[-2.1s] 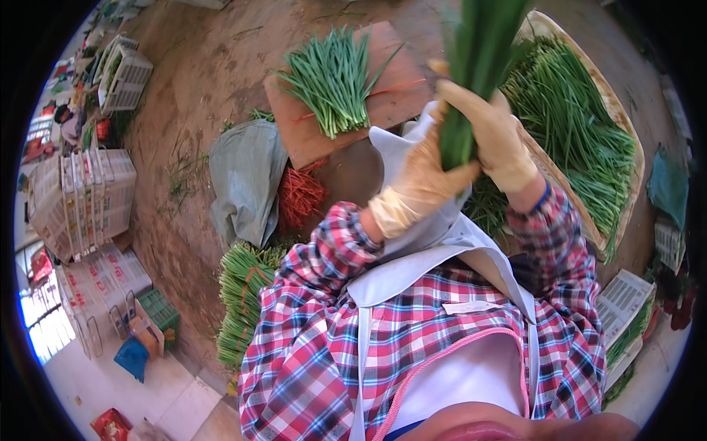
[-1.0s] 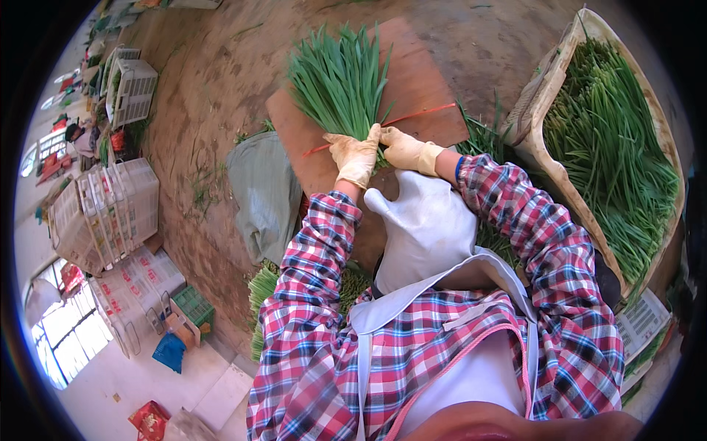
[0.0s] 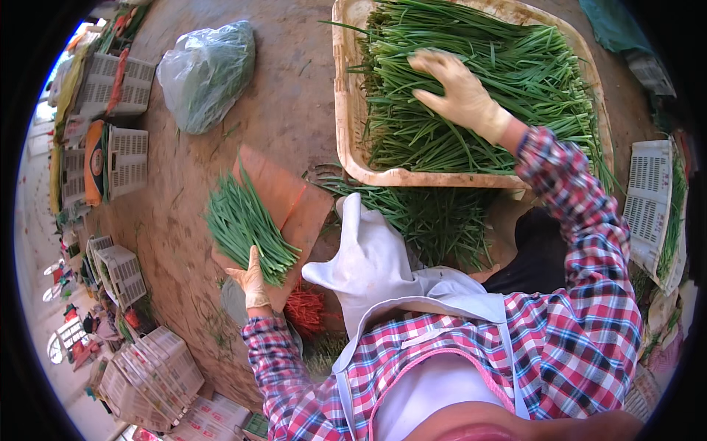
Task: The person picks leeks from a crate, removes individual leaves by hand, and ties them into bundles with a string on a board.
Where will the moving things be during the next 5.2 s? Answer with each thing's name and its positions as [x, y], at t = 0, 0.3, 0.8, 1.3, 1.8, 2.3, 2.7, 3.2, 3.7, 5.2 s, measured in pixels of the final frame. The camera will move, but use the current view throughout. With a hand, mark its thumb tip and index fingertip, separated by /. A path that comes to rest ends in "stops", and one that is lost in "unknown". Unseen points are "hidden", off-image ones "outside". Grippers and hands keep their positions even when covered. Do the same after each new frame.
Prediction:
handful of green leeks: hidden [444, 52] [463, 51] [630, 161] outside [412, 434] [406, 440] [416, 440] [422, 438] [435, 425]
left hand: [253, 247]/[226, 259] [267, 212]/[225, 216] [248, 227]/[211, 222] [292, 331]/[234, 290] outside/[507, 436] outside/[426, 434] outside/[421, 435] outside/[429, 434] outside/[435, 433] outside/[429, 419]
right hand: [419, 92]/[415, 61] [377, 77]/[380, 46] [410, 66]/[400, 48] unknown

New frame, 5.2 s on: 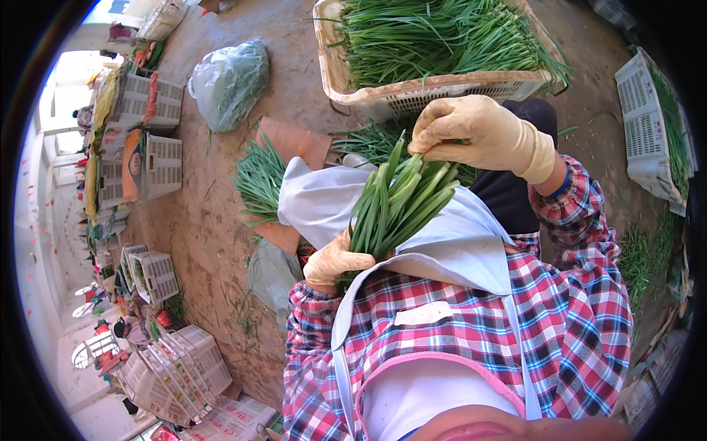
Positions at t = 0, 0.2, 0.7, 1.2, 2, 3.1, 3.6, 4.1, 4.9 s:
handful of green leeks: [389, 215] [383, 213] [397, 214] [366, 203] [382, 192] [365, 190] [373, 210] [376, 195] [369, 208]
left hand: [373, 264]/[388, 225] [364, 267]/[380, 227] [365, 230]/[387, 215] [342, 214]/[381, 214] [393, 233]/[386, 205] [351, 233]/[343, 183] [366, 237]/[355, 181] [367, 224]/[356, 175] [375, 260]/[386, 219]
right hand: [437, 157]/[427, 148] [499, 94]/[491, 85] [400, 152]/[393, 149] [459, 75]/[455, 50] [428, 128]/[417, 107] [482, 103]/[472, 98] [450, 136]/[430, 129] [410, 210]/[403, 203] [439, 146]/[431, 152]

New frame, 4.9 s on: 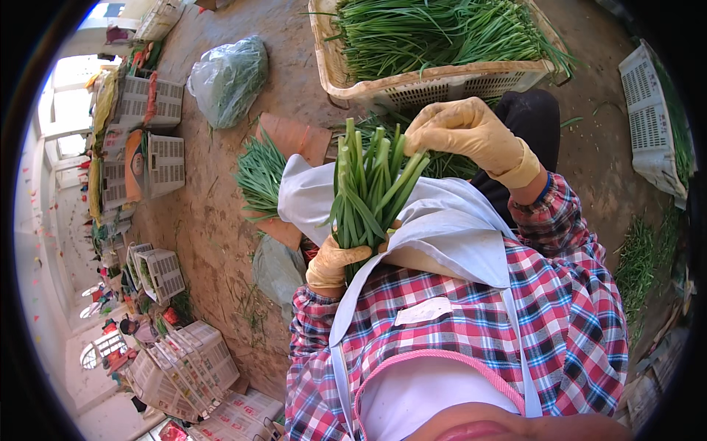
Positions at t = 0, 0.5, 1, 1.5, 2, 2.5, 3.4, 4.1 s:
handful of green leeks: [365, 204] [376, 206] [378, 208] [387, 209] [371, 208] [326, 215] [248, 211] [339, 87]
left hand: [372, 256]/[383, 214] [378, 258]/[388, 210] [380, 256]/[389, 222] [387, 254]/[393, 228] [371, 242]/[372, 207] [312, 219]/[328, 183] [291, 222]/[290, 198] [388, 185]/[390, 158]
right hand: [432, 139]/[424, 146] [465, 131]/[451, 122] [494, 66]/[478, 62] [424, 156]/[420, 149] [419, 166]/[413, 168] [410, 180]/[392, 160] [364, 198]/[339, 140] [359, 172]/[320, 133]

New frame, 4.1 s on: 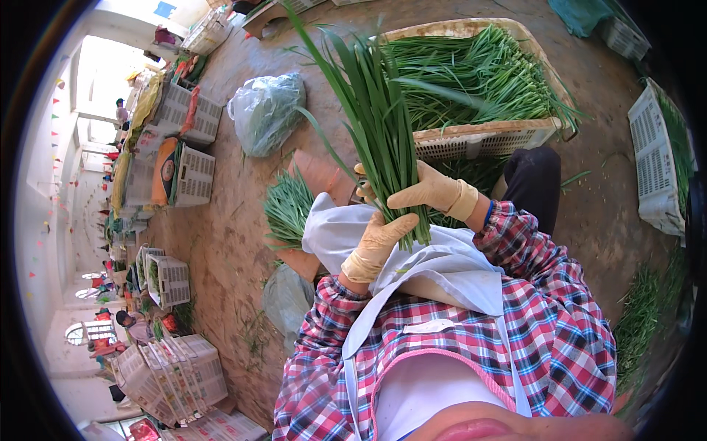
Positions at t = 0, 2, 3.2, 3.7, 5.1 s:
handful of green leeks: [381, 138] [364, 186] [363, 197] [354, 196] [329, 194]
left hand: [409, 217]/[412, 198] [391, 224]/[404, 187] [345, 201]/[336, 160] [337, 206]/[322, 158] [372, 211]/[353, 167]
right hand: [390, 202]/[364, 170] [385, 207]/[386, 196] [441, 213]/[442, 200] [444, 195]/[440, 190] [389, 202]/[386, 203]

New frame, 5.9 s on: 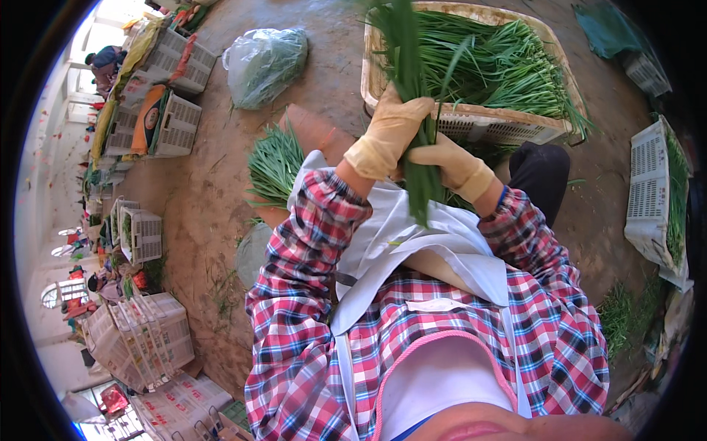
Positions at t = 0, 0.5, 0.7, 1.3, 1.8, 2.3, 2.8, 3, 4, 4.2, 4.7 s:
large bundle of green leeks: [275, 166] [275, 166] [275, 166] [275, 166] [265, 164] [266, 163] [257, 157] stops
handful of green leeks: [411, 94] [400, 64] [328, 74] [241, 163] hidden hidden hidden hidden hidden hidden hidden
red tie string: hidden hidden hidden [242, 126] [242, 126] [242, 126] [241, 127] [250, 133] [223, 144] stops
left hand: [436, 97]/[425, 87] [351, 140]/[377, 134] [340, 137]/[354, 135] [252, 171]/[254, 174] [268, 168]/[277, 178] [273, 168]/[277, 173] [259, 170]/[272, 168] [267, 196]/[263, 190] [261, 193]/[259, 193] [261, 184]/[262, 182] [262, 179]/[262, 178]
right hand: [417, 156]/[396, 149] [363, 118]/[360, 110] [312, 109]/[311, 108] [265, 157]/[276, 162] [274, 170]/[284, 173] [286, 166]/[289, 166] [293, 149]/[292, 149] [301, 143]/[301, 143] [254, 161]/[254, 160] [256, 173]/[258, 174] [259, 169]/[261, 169]

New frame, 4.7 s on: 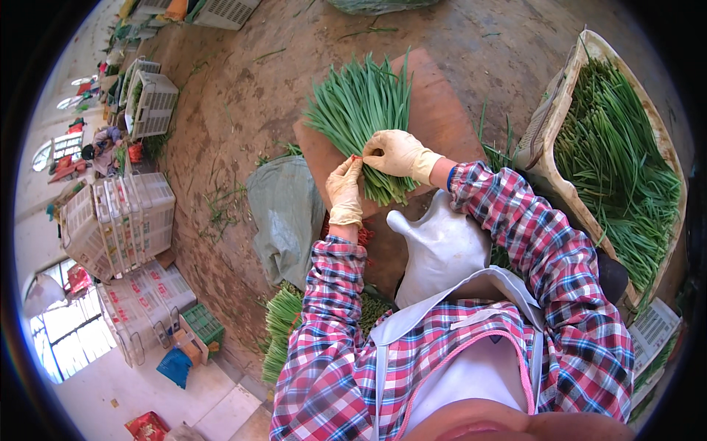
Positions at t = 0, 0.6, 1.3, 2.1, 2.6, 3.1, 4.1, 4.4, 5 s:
large bundle of green leeks: [365, 123] [365, 123] [370, 105] [340, 69] [388, 87] [439, 105] [297, 297] outside [303, 423]
red tie string: [359, 158] [362, 145] [359, 153] [450, 137] [506, 171] [470, 128] [324, 401] outside [316, 430]
left hand: [357, 160]/[357, 156] [368, 154]/[366, 152] [385, 162]/[334, 142] [401, 163]/[392, 119] [422, 152]/[419, 123] [419, 167]/[389, 116] [323, 340]/[293, 318] outside/[292, 440] [324, 424]/[323, 427]
right hand: [369, 158]/[369, 154] [368, 153]/[368, 145] [399, 151]/[405, 151] [392, 123]/[386, 93] [425, 147]/[417, 121] [446, 158]/[448, 164] [483, 272]/[479, 262] [476, 294]/[475, 281] [475, 307]/[475, 300]

